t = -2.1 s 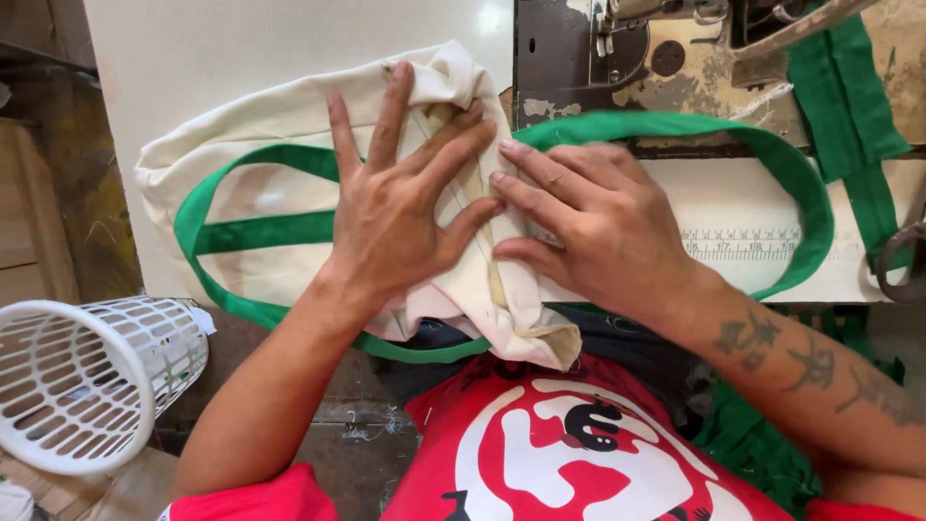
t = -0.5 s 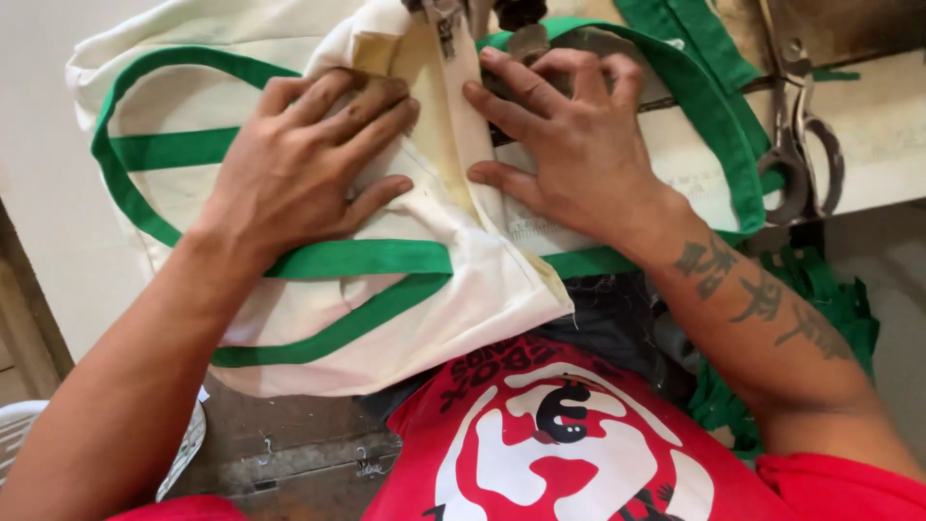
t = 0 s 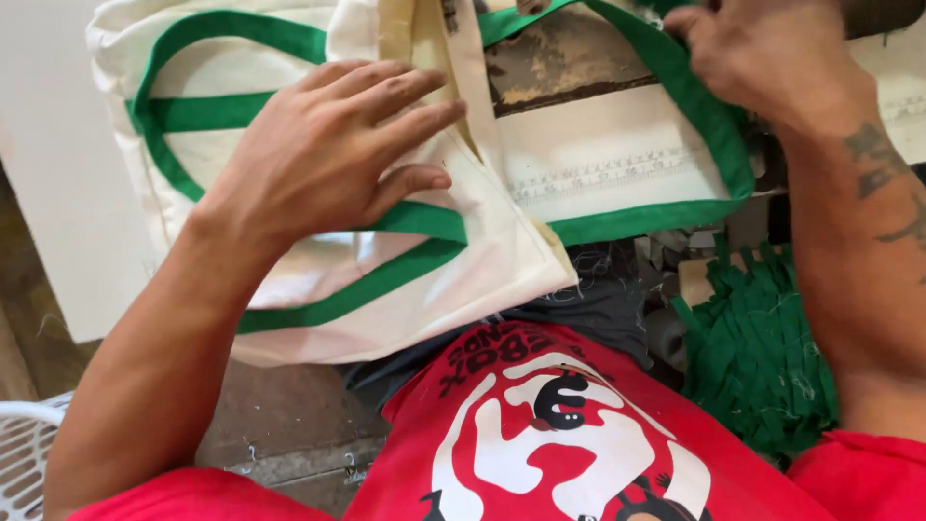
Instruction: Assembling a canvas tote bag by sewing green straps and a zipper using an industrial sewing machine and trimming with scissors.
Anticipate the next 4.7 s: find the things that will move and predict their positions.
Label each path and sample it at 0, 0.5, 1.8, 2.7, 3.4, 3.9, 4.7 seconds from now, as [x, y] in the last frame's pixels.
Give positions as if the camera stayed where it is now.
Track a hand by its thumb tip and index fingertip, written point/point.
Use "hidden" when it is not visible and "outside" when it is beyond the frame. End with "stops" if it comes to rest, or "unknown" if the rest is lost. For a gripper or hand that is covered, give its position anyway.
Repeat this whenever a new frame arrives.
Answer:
cream canvas tote bag with green straps: [318, 181] [271, 206] [271, 206] [327, 155] [301, 121] [308, 125] [306, 127]
green zipper panel: [668, 14] hidden [461, 227] [456, 168] [450, 152] [454, 158] [458, 156]
left hand: [450, 176]/[436, 114] [712, 419]/[735, 36] [441, 104]/[399, 164] [437, 102]/[435, 57] [461, 102]/[441, 34] [458, 101]/[443, 34] [456, 96]/[449, 33]

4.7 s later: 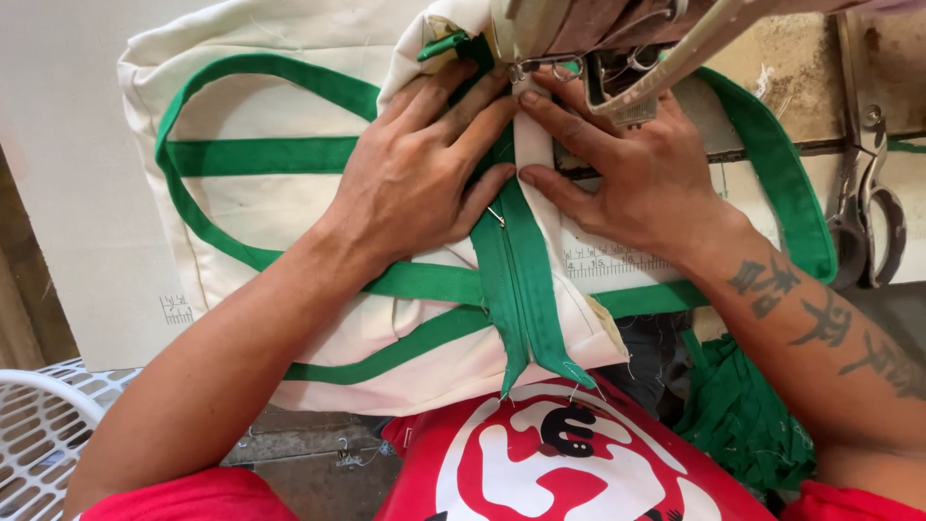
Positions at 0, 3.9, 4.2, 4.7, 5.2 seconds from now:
cream canvas tote bag with green straps: [354, 210] [327, 287] [392, 298] [423, 306] [352, 273]
green zipper panel: [509, 232] [512, 245] [512, 255] [563, 255] [485, 227]
left hand: [512, 162]/[515, 94] [505, 283]/[499, 216] [497, 406]/[445, 323] [570, 370]/[570, 325] [463, 340]/[499, 259]

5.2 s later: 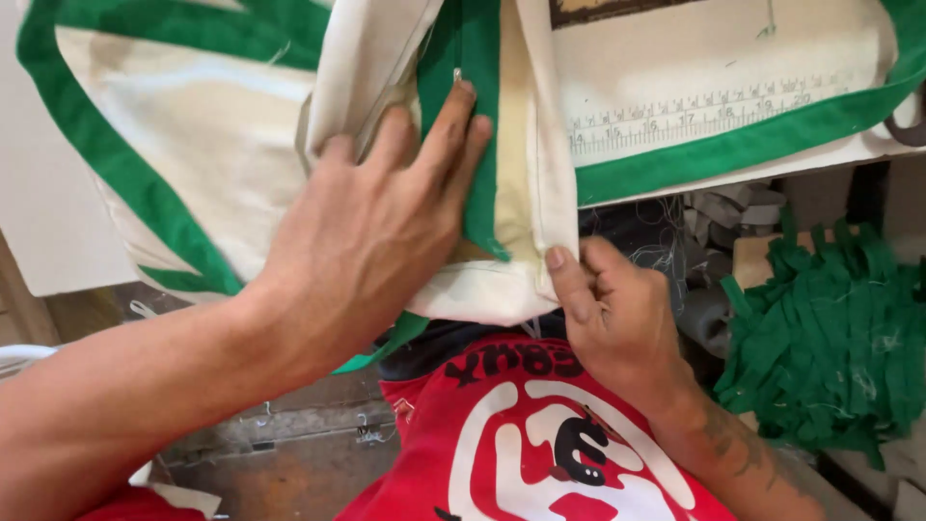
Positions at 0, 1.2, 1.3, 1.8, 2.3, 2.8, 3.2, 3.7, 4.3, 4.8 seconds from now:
cream canvas tote bag with green straps: [304, 130] [334, 148] [341, 145] [336, 149] [329, 146] [324, 134] [319, 126] [312, 115] [310, 100] [310, 97]
green zipper panel: [466, 87] [485, 100] [498, 99] [490, 104] [475, 87] [484, 90] [496, 94] [493, 72] [495, 56] [488, 45]
left hand: [449, 229]/[482, 115] [100, 358]/[163, 232] [203, 318]/[196, 239] [501, 212]/[495, 146] [486, 220]/[504, 183] [489, 214]/[481, 196] [527, 150]/[520, 58] [498, 132]/[467, 36] [524, 113]/[487, 0] [517, 123]/[509, 36]
right hand: [553, 262]/[583, 291] [545, 265]/[593, 297] [536, 268]/[588, 290] [559, 277]/[603, 307] [556, 286]/[544, 309] [565, 298]/[582, 305] [566, 295]/[587, 313] [532, 136]/outside [530, 146]/outside [524, 148]/[507, 10]

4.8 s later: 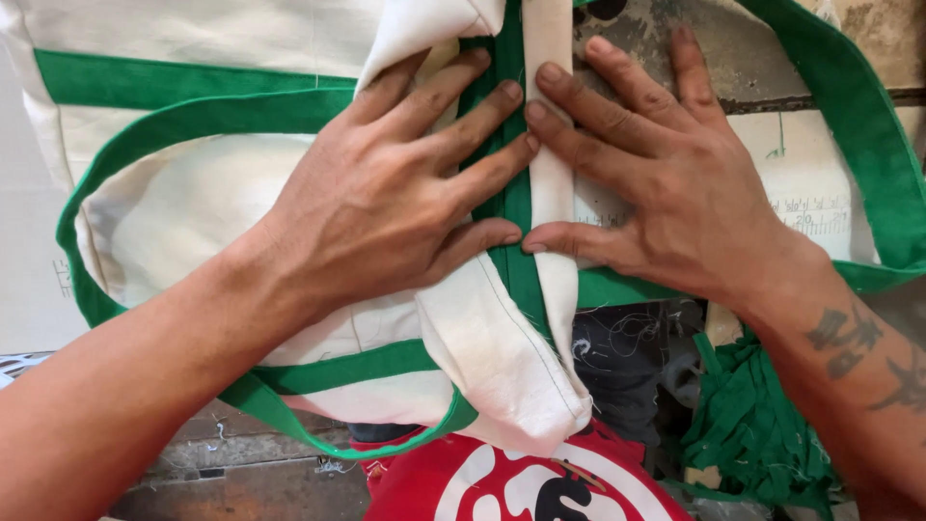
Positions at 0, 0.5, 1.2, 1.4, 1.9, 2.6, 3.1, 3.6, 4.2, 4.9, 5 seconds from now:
cream canvas tote bag with green straps: [311, 181] [305, 151] [321, 136] [334, 170] [330, 160] [319, 162] [323, 145] [321, 151] stops
green zipper panel: [506, 145] [495, 85] [523, 177] [523, 155] [513, 123] [503, 122] [503, 83] [504, 92] [495, 94] [501, 107] [499, 110]
left hand: [530, 230]/[530, 142] [511, 181]/[525, 96] [545, 372]/[539, 363] [554, 395]/[545, 399] [495, 269]/[538, 198] [485, 281]/[523, 228] [508, 237]/[509, 236] [508, 227]/[523, 173] [492, 233]/[531, 197] [484, 243]/[509, 221] [486, 247]/[510, 221]
right hand: [532, 243]/[529, 111] [529, 188]/[523, 68] [533, 101]/outside [641, 173]/[654, 166] [581, 274]/[609, 260] [563, 293]/[567, 296] [559, 288]/[572, 304] [557, 278]/[575, 299] [569, 265]/[590, 236] [551, 255]/[540, 164] [552, 260]/[539, 168]

